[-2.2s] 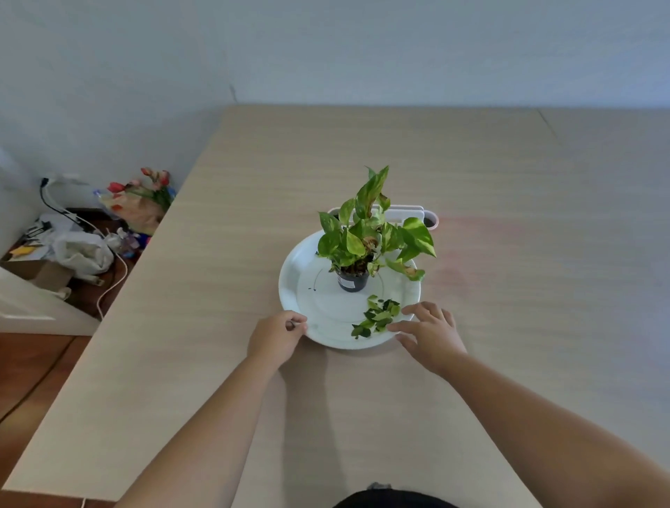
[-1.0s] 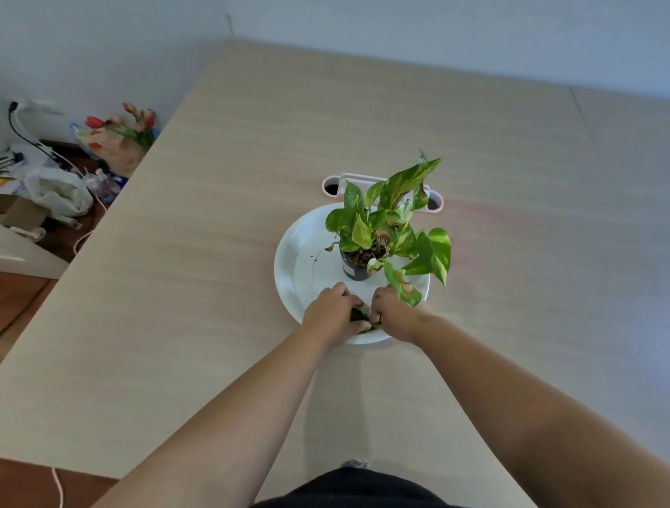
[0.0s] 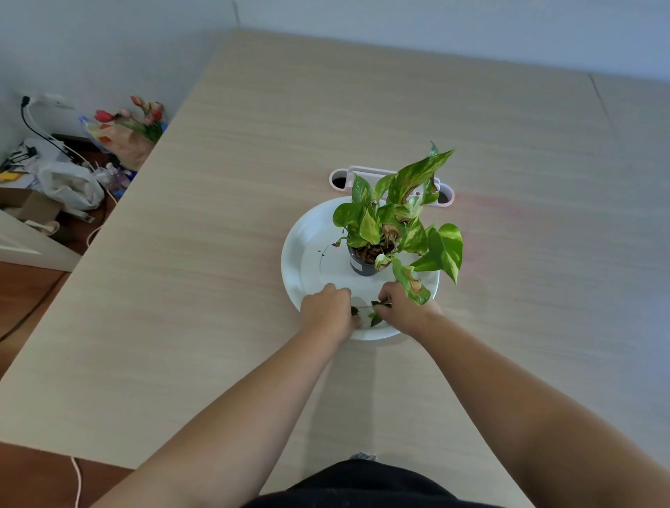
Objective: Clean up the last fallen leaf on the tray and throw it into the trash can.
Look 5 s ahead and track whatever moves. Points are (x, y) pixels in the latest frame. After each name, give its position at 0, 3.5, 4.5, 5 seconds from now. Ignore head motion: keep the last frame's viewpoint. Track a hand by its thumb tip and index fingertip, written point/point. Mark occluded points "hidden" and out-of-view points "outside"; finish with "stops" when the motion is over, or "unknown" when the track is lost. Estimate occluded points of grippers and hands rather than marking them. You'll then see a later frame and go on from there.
left hand: (358, 314)/(344, 305) (331, 306)/(334, 303) stops

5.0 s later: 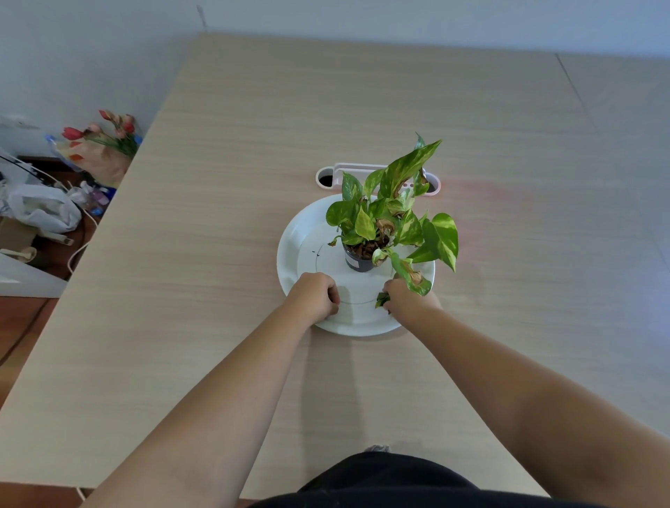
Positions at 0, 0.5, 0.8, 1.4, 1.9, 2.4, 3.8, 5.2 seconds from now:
handful of fallen green leaves: (382, 300) (379, 307) (393, 289) (409, 295) (411, 300) (408, 299) (365, 300) (379, 293)
left hand: (331, 308)/(336, 303) (332, 309)/(336, 304) (341, 310)/(345, 307) (385, 295)/(389, 295) (390, 298)/(385, 294) (376, 298)/(382, 298) (308, 291)/(315, 291) (323, 285)/(327, 287)
right hand: (384, 296)/(385, 296) (385, 297)/(379, 302) (395, 293)/(401, 293) (421, 304)/(425, 299) (424, 307)/(427, 302) (421, 305)/(425, 301) (380, 302)/(374, 298) (385, 296)/(384, 293)

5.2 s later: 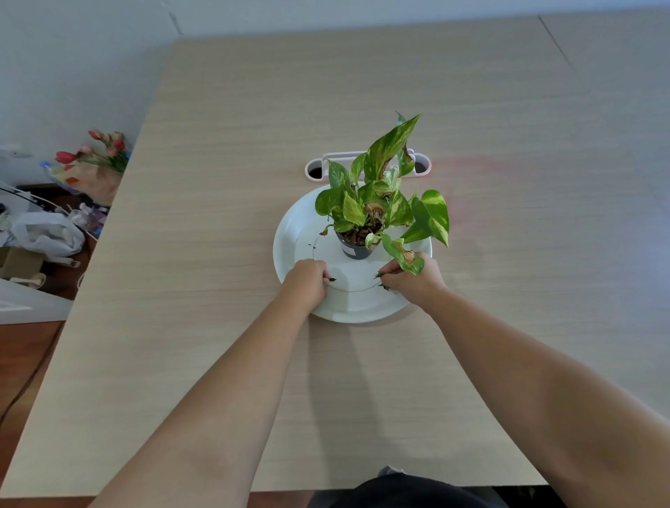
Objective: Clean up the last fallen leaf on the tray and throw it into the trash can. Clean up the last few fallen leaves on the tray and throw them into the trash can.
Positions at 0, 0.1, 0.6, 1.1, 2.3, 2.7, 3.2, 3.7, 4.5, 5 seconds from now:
handful of fallen green leaves: (382, 281) (383, 278) (415, 268) (520, 349) (527, 481) (527, 481) (527, 481) (527, 481) hidden hidden
handful of fallen green leaves: (330, 279) (324, 270) (346, 277) (491, 340) (522, 473) (522, 473) (522, 473) (522, 473) hidden hidden
left hand: (322, 276)/(326, 278) (317, 268)/(321, 269) (361, 282)/(364, 280) (584, 379)/(593, 379) outside outside outside (429, 308)/(438, 322) (320, 305)/(316, 298) (315, 276)/(317, 276)
right hand: (384, 280)/(383, 277) (384, 280)/(386, 279) (425, 273)/(429, 272) (596, 378)/(602, 377) outside outside outside (532, 335)/(537, 341) (431, 276)/(408, 269) (398, 294)/(382, 286)

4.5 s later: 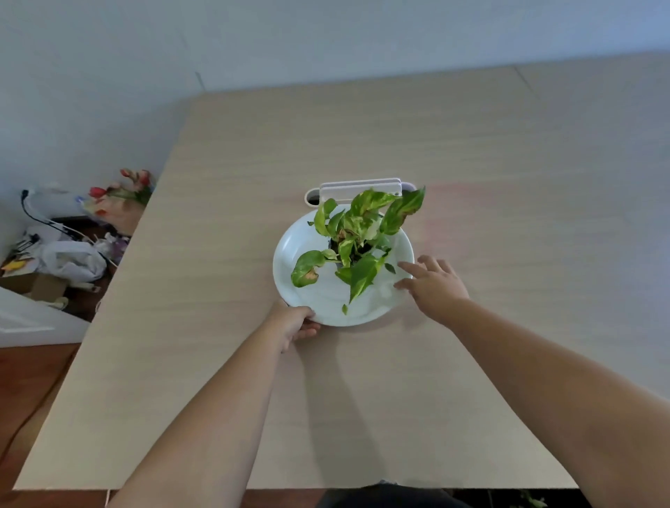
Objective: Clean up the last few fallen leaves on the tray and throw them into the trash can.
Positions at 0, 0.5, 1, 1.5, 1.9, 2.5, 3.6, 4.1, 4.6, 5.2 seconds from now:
potted pothos plant: (355, 237) (349, 236) (342, 241) (342, 242) (339, 241) (340, 246) stops
small bunch of leaf scraps: (385, 252) (385, 252) (385, 252) (385, 252) (385, 252) (376, 291) (373, 287) (379, 274) (374, 290) (373, 290)
small dark green leaf: (390, 268) (390, 268) (390, 268) (390, 268) (390, 268) (390, 268) (359, 300) (355, 300) (343, 295) (344, 297)
left hand: (312, 313)/(309, 308) (308, 287)/(311, 288) (333, 305)/(339, 309) (338, 313)/(343, 304) (329, 301)/(330, 287) (329, 295)/(336, 293) (361, 303)/(357, 300) (347, 303)/(351, 305) (336, 299)/(339, 298) (337, 300)/(341, 300)
right hand: (412, 287)/(392, 282) (382, 303)/(369, 297) (367, 314)/(361, 302) (402, 284)/(392, 282) (379, 308)/(376, 305) (395, 293)/(389, 290) (391, 293)/(385, 299) (392, 287)/(385, 285) (388, 293)/(384, 294) (387, 288)/(382, 291)

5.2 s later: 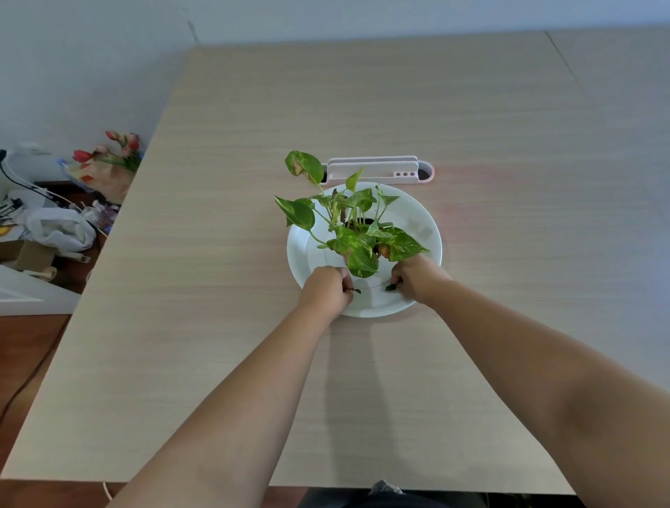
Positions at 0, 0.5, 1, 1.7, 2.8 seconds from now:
small bunch of leaf scraps: (392, 286) (417, 268) (590, 347) outside outside
small dark green leaf: (356, 290) (384, 279) outside outside hidden
left hand: (346, 291)/(350, 290) (370, 291)/(369, 290) (516, 346)/(515, 341) outside (611, 403)/(609, 412)
right hand: (400, 279)/(394, 281) (416, 270)/(416, 266) (548, 340)/(555, 338) outside outside

